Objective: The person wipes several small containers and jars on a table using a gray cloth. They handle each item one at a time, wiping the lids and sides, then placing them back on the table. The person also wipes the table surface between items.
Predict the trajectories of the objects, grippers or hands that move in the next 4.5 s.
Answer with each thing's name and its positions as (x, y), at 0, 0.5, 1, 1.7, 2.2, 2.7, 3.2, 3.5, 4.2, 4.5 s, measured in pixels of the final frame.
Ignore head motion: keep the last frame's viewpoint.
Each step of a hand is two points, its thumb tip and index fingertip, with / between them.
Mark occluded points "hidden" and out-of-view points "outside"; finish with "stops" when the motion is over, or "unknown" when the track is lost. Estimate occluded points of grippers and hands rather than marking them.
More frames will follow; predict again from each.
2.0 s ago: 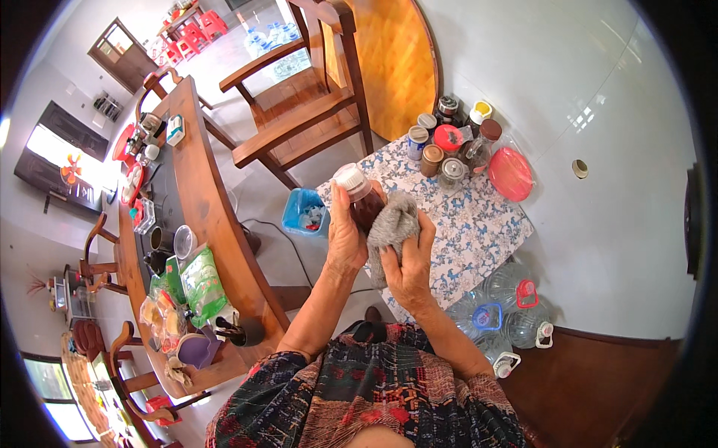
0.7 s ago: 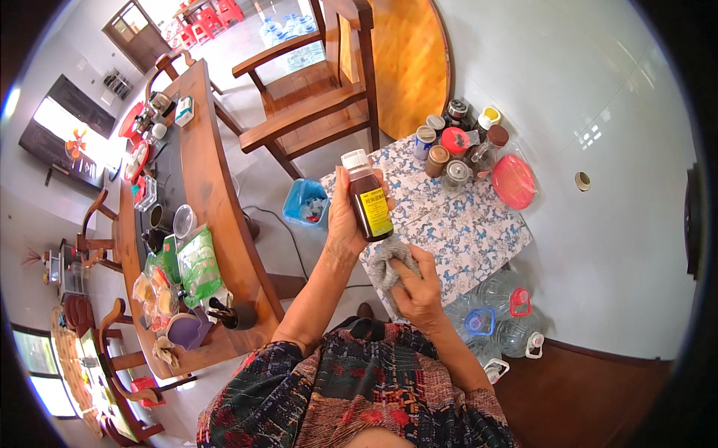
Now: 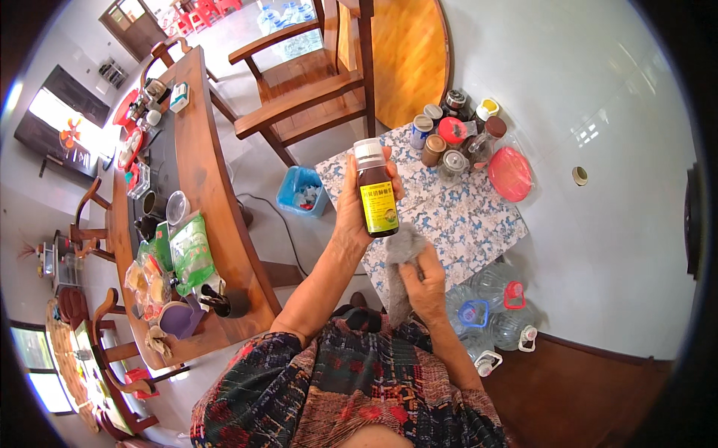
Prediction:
brown bottle with white cap and yellow label: (377, 192) (381, 200) (392, 208) (401, 214) (402, 236) (402, 258) (391, 222) (413, 222) (436, 199) (429, 187)
gray cloth: (402, 258) (413, 244) (419, 243) (419, 264) (411, 232) (435, 257) (392, 279) (399, 288) (425, 267) (445, 278)
left hand: (345, 156)/(387, 150) (358, 155)/(404, 154) (367, 167)/(412, 165) (428, 225)/(411, 200) (414, 236)/(411, 215) (419, 270)/(415, 242) (392, 215)/(390, 200) (421, 246)/(413, 210) (434, 225)/(425, 197) (429, 206)/(416, 186)
right hand: (402, 263)/(403, 246) (401, 257)/(424, 232) (419, 254)/(425, 231) (418, 261)/(426, 245) (417, 255)/(413, 233) (439, 241)/(431, 229) (411, 249)/(394, 241) (420, 254)/(403, 243) (432, 254)/(424, 252) (451, 268)/(445, 267)

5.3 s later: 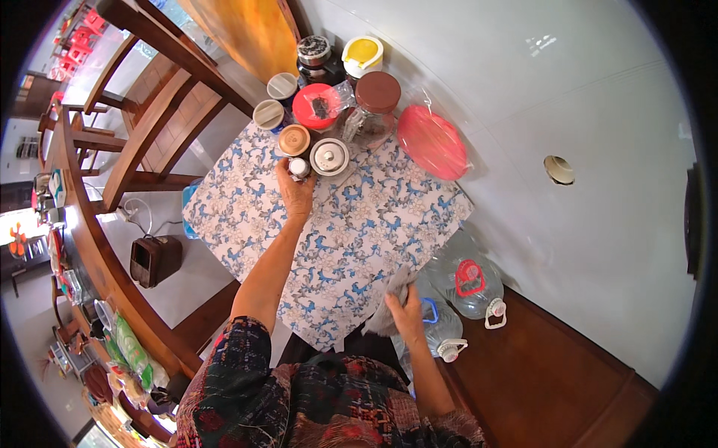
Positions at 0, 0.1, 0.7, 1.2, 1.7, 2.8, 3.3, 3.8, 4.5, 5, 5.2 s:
gray cloth: (390, 300) (402, 272) (435, 208) (374, 222) (355, 200) (306, 228) (416, 210) (286, 186) (222, 216) (230, 231) (199, 201)
left hand: (317, 175)/(288, 158) (314, 183)/(284, 163) (322, 277)/(291, 225) (324, 278)/(291, 225) (326, 278)/(293, 223) (279, 264)/(249, 236) (283, 278)/(235, 245) (291, 280)/(239, 245) (291, 279)/(239, 246) (292, 293)/(271, 284) (293, 294)/(274, 284)
right hand: (389, 295)/(399, 276) (395, 275)/(408, 259) (425, 215)/(440, 205) (366, 235)/(371, 218) (354, 207)/(359, 196) (297, 240)/(299, 224) (409, 210)/(422, 203) (282, 198)/(286, 180) (227, 223)/(217, 216) (238, 234)/(229, 230) (206, 213)/(197, 205)

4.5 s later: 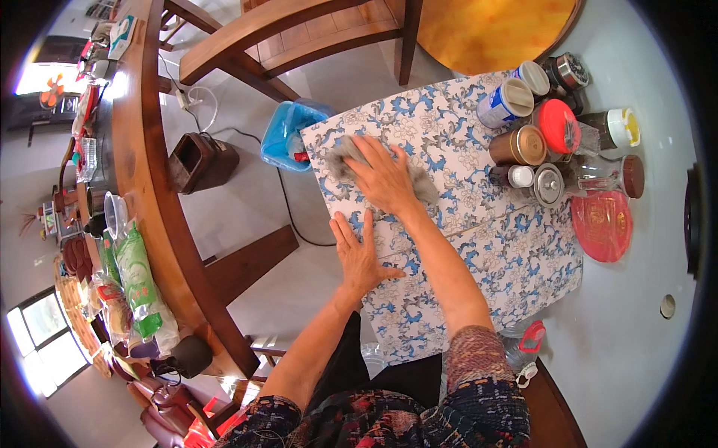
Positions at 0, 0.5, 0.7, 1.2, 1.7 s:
gray cloth: (359, 164) (359, 187) (329, 128) (361, 274) (504, 284)
left hand: (401, 276)/(365, 213) (388, 289)/(361, 266) (387, 289)/(365, 267) (351, 287)/(342, 270) (370, 276)/(359, 265)
right hand: (362, 176)/(352, 161) (369, 196)/(358, 186) (332, 147)/(322, 131) (365, 288)/(355, 274) (486, 289)/(507, 283)

